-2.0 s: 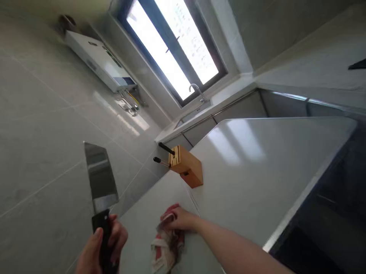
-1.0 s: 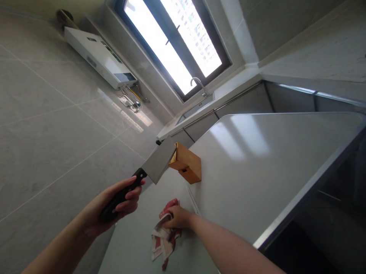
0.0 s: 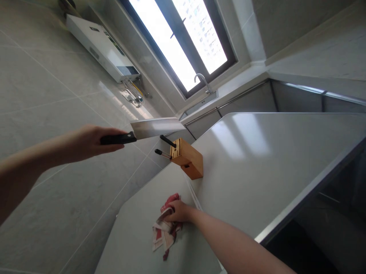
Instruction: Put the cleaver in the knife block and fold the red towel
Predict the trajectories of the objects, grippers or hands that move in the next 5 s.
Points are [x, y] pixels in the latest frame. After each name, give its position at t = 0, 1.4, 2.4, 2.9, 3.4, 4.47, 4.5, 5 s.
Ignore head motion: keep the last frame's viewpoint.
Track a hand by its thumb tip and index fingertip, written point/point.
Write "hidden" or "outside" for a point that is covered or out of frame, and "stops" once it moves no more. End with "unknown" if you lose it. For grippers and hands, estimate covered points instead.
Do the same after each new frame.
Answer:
black-handled steel cleaver: [143, 131] [144, 148] [147, 148] [159, 147] stops
left hand: [126, 151]/[130, 138] [127, 165]/[134, 154] [125, 158]/[143, 147] [141, 154]/[149, 148] [146, 151]/[149, 146] [143, 155]/[145, 146] [143, 155]/[145, 146] [147, 152]/[149, 145]

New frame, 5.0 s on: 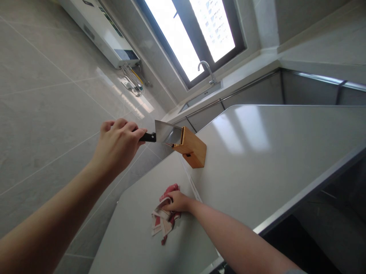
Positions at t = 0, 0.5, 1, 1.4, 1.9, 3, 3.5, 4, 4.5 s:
black-handled steel cleaver: [159, 134] [157, 135] [157, 132] [159, 130] [173, 138] stops
red towel with cream trim: [165, 214] [166, 214] [166, 215] [165, 215] [165, 215] [165, 217] [166, 209] [167, 203] [166, 208]
left hand: [145, 140]/[147, 134] [138, 138]/[140, 118] [139, 134]/[129, 122] [144, 126]/[139, 113] [172, 137]/[171, 131] [173, 159]/[169, 139] [153, 198]/[150, 190] [169, 202]/[164, 191] [161, 202]/[165, 196]
right hand: [164, 210]/[161, 203] [163, 210]/[163, 204] [163, 210]/[164, 204] [163, 209]/[162, 203] [163, 210]/[163, 204] [164, 209]/[166, 205] [163, 193]/[162, 191] [167, 185]/[165, 183] [168, 181]/[163, 185]

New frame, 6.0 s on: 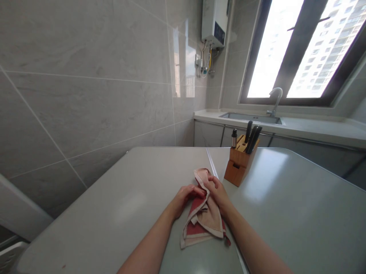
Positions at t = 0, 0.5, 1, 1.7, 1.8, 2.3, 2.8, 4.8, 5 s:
red towel with cream trim: [203, 211] [211, 192] [197, 203] [193, 220] [193, 216] [195, 210] [193, 220] [192, 222] [197, 221]
left hand: [195, 187]/[204, 196] [184, 180]/[191, 180] [190, 183]/[194, 176] [190, 197]/[198, 185] [190, 197]/[196, 180] [189, 189]/[188, 172] [184, 186]/[188, 175] [178, 178]/[195, 182] [184, 181]/[197, 185]
right hand: [204, 182]/[206, 181] [215, 174]/[217, 169] [185, 230]/[186, 226] [221, 235]/[207, 221] [220, 228]/[213, 228] [200, 254]/[195, 253] [212, 216]/[214, 203] [197, 167]/[200, 149] [209, 173]/[210, 160]

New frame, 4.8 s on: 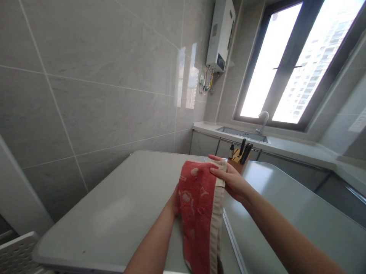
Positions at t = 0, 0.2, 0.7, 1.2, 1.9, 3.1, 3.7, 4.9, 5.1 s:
red towel with cream trim: [201, 213] [203, 215] [216, 212] [217, 215] [223, 186] [233, 177] [228, 180] [130, 211] [131, 207]
left hand: [187, 180]/[200, 184] [191, 183]/[201, 187] [190, 193]/[188, 190] [188, 190]/[194, 185] [189, 183]/[199, 187] [194, 186]/[201, 186] [200, 189]/[197, 181] [113, 205]/[111, 197] [135, 204]/[130, 206]
right hand: [211, 169]/[209, 157] [213, 177]/[212, 167] [218, 205]/[208, 198] [217, 202]/[214, 198] [214, 188]/[213, 187] [220, 184]/[218, 183] [221, 185]/[219, 183] [217, 188]/[215, 185] [218, 187]/[216, 184]

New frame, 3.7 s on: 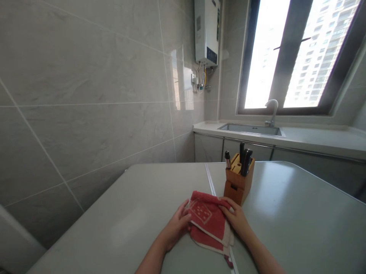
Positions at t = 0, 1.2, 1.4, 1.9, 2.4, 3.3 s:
black-handled steel cleaver: [247, 163] [247, 163] [247, 163] [247, 163] [247, 163] [133, 156]
red towel with cream trim: [209, 221] [94, 261] [91, 260] [160, 261] stops
wooden knife block: [238, 182] [238, 182] [238, 182] [238, 182] [246, 182] [141, 176]
left hand: [191, 214]/[191, 200] [86, 247]/[87, 234] [115, 240]/[112, 241] [233, 202]/[215, 178] [249, 178]/[232, 168] [142, 169]/[127, 165]
right hand: [221, 205]/[219, 201] [218, 208]/[216, 201] [218, 207]/[216, 202] [221, 207]/[218, 208] [221, 208]/[219, 210] [219, 208]/[216, 208]

